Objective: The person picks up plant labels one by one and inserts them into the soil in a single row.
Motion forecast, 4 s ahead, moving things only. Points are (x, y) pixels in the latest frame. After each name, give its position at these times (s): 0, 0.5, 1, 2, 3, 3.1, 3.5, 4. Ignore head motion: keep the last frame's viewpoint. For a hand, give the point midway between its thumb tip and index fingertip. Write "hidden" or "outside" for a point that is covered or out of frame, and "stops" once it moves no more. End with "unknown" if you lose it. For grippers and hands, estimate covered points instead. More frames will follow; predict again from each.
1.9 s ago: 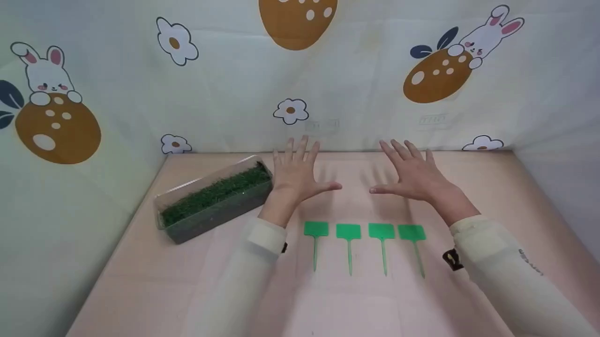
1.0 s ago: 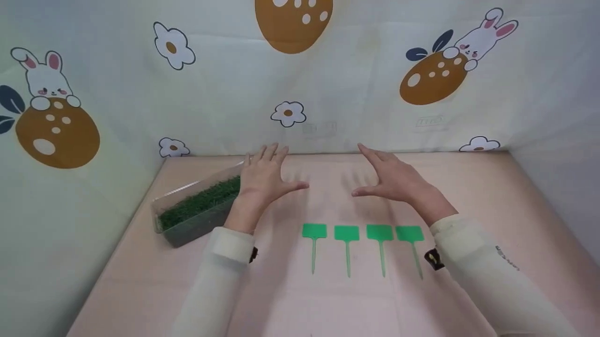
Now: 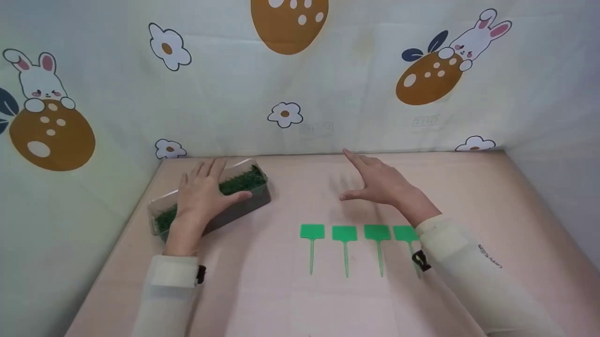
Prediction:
clear rectangular planter with green grass: (212, 202) (212, 202) (212, 202) (211, 203) (233, 197) (237, 195) (244, 194) (244, 193)
left hand: (232, 178) (193, 187) (166, 206) (158, 222) (182, 212) (186, 211) (193, 209) (193, 208)
right hand: (338, 177) (336, 178) (322, 181) (315, 186) (306, 190) (306, 190) (302, 187) (293, 184)

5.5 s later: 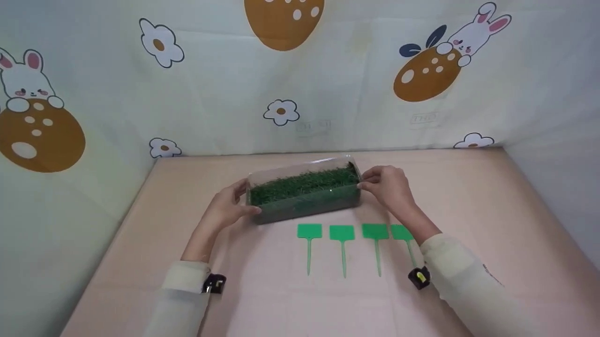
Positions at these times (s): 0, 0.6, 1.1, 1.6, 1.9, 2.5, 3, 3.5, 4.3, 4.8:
clear rectangular planter with green grass: (305, 190) (325, 188) stops
left hand: (250, 196) (271, 191) (276, 188) stops
right hand: (356, 185) (379, 190) (383, 192) (385, 195) (385, 196) (380, 194) (351, 203) (327, 217) (311, 234) (307, 243)

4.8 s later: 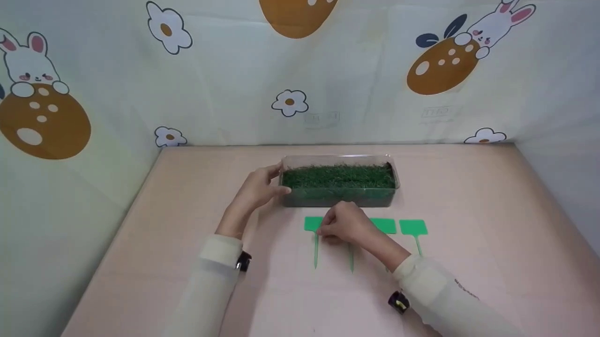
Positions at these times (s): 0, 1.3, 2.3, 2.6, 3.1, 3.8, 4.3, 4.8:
green T-shaped plant label: (316, 232) (316, 231) (315, 228) (314, 224) (315, 209) (314, 189) (314, 180) (310, 171)
right hand: (314, 236) (318, 246) (315, 239) (315, 235) (320, 221) (318, 203) (316, 193) (310, 183)

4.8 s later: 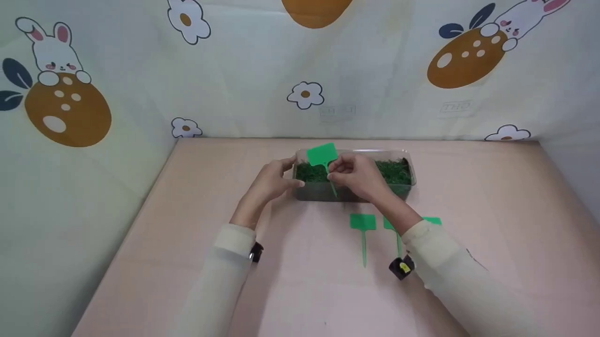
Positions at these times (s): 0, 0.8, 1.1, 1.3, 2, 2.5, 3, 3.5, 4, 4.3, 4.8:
green T-shaped plant label: (324, 164) (313, 149) (311, 148) (308, 151) (305, 156) (303, 157) stops
right hand: (325, 177) (309, 162) (306, 158) (303, 158) (301, 162) (300, 164) (299, 166) (299, 166) (301, 168) stops

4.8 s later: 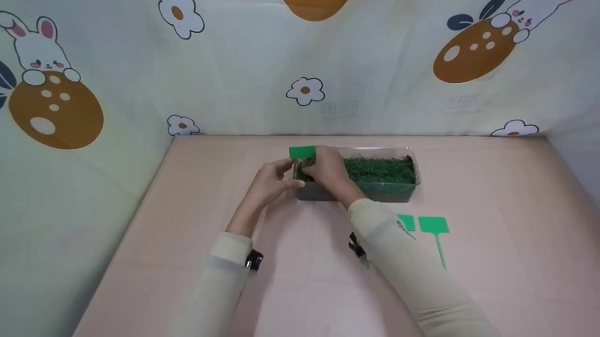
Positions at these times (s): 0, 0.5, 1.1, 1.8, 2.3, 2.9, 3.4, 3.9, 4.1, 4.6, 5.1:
right hand: (303, 169) (302, 169) (302, 162) (310, 160) (317, 159) (318, 155) (312, 151) stops

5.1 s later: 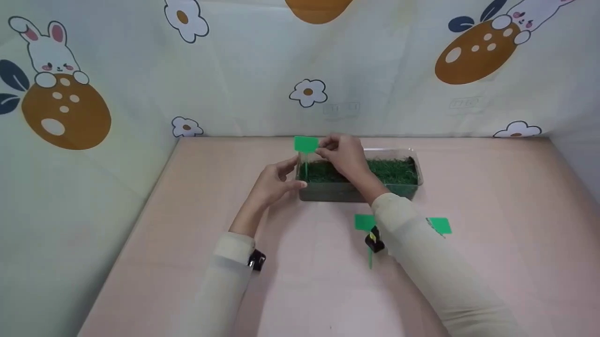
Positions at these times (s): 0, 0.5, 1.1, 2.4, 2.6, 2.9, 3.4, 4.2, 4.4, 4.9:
right hand: (314, 152) (321, 151) (327, 150) (349, 158) (351, 163) (357, 167) (364, 175) (365, 192) (365, 195) (368, 203)

